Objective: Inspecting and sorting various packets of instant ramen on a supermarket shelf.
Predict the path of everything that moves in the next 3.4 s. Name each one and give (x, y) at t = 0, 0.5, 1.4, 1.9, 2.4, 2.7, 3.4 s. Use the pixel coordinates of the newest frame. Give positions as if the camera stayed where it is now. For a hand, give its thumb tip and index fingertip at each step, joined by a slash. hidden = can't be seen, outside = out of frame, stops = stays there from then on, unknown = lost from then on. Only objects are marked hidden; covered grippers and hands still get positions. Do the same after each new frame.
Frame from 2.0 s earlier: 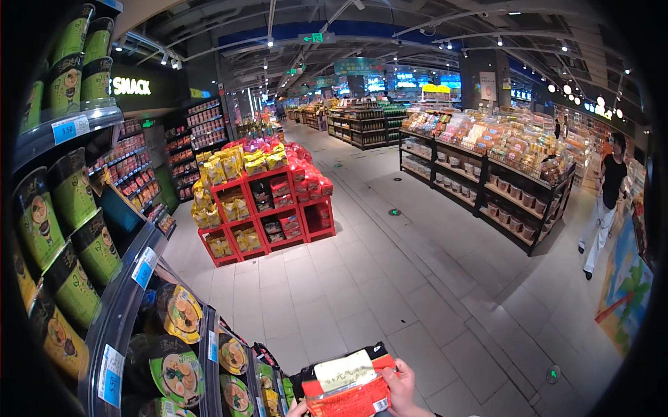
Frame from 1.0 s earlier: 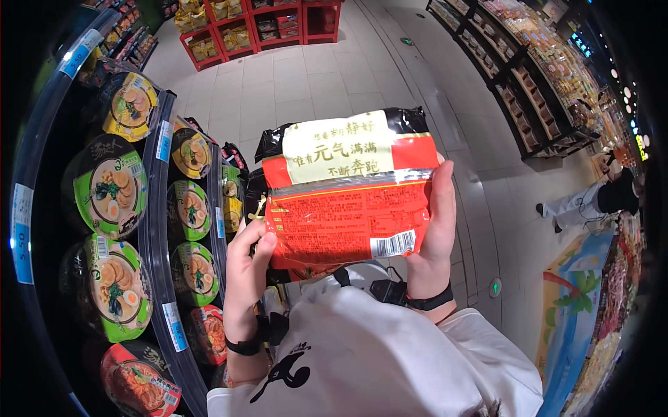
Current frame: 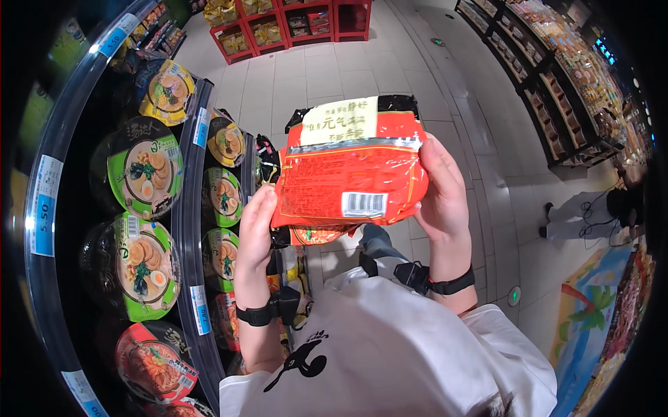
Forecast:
red and black ramen packet: (350, 167) (327, 170) (360, 221) (379, 193) (382, 173) (373, 184) (348, 184)
red and black ramen packet: (313, 234) (240, 172) (328, 181) (266, 193) (287, 193) (295, 182) (277, 156)
left hand: (272, 191)/(287, 195) (258, 202)/(263, 212) (322, 242)/(320, 235) (267, 233)/(269, 224) (279, 220)/(291, 206) (307, 216)/(308, 218) (277, 195)/(279, 191)
right hand: (432, 138)/(404, 137) (408, 171)/(397, 169) (403, 177)/(383, 176) (430, 135)/(423, 154) (427, 129)/(428, 146) (419, 137)/(418, 150) (398, 164)/(389, 153)

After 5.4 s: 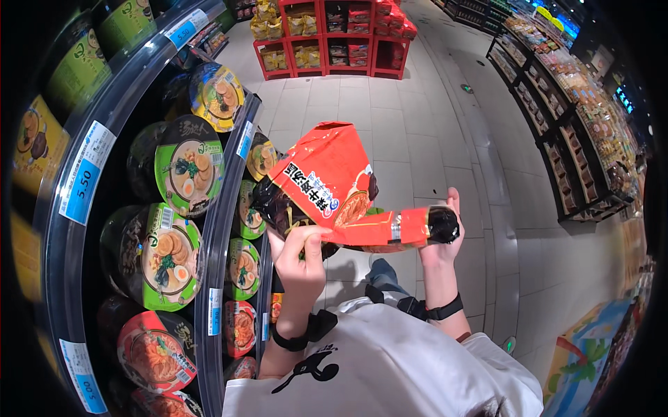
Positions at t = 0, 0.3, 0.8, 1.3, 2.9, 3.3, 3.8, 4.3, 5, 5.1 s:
red and black ramen packet: (391, 227) (408, 251) (403, 238) (355, 231) (348, 243) (358, 241) (376, 250) (406, 243) (378, 224) (378, 234)
red and black ramen packet: (318, 182) (347, 203) (335, 208) (335, 209) (373, 172) (357, 167) (364, 173) (348, 183) (346, 178) (355, 180)
left hand: (317, 232)/(322, 233) (328, 260)/(335, 258) (348, 253)/(335, 217) (344, 262)/(327, 231) (329, 240)/(336, 232) (343, 219)/(350, 206) (349, 225)/(353, 198) (362, 240)/(343, 188) (347, 240)/(340, 219) (338, 226)/(341, 220)
right hand: (453, 200)/(450, 193) (461, 198)/(462, 199) (442, 199)/(438, 197) (393, 218)/(398, 192) (414, 265)/(417, 267) (412, 250)/(413, 245) (415, 246)/(413, 234) (421, 234)/(419, 216) (424, 242)/(420, 205) (422, 239)/(429, 189)

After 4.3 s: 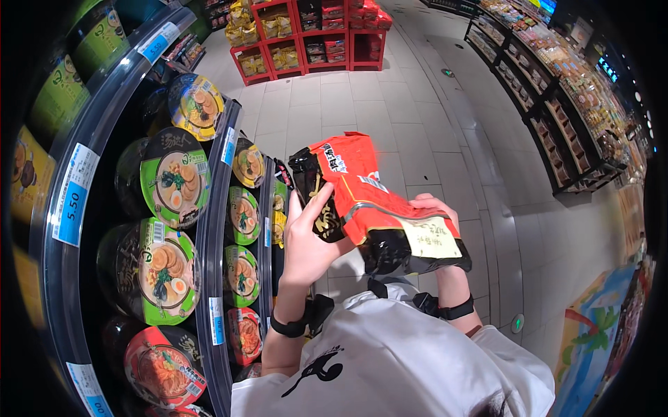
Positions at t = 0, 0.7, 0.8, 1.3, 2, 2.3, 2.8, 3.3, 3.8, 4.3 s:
red and black ramen packet: (402, 231) (371, 215) (372, 225) (390, 218) (392, 215) (400, 221) (378, 235) (348, 197) (368, 199) (384, 216)
red and black ramen packet: (336, 177) (334, 172) (343, 173) (363, 268) (359, 271) (349, 221) (349, 223) (311, 234) (343, 245) (351, 259)
left hand: (356, 233)/(331, 183) (342, 235)/(332, 214) (330, 222)/(334, 216) (329, 209)/(354, 217) (345, 221)/(353, 229) (355, 244)/(346, 239) (357, 240)/(349, 237) (303, 217)/(309, 219) (323, 223)/(321, 220) (337, 237)/(337, 231)
right hand: (416, 221)/(413, 203) (420, 228)/(412, 191) (418, 225)/(420, 174) (429, 197)/(431, 170) (426, 186)/(411, 174) (401, 211)/(386, 207) (372, 218)/(371, 211) (362, 239)/(372, 205) (397, 232)/(394, 199) (413, 242)/(411, 206)

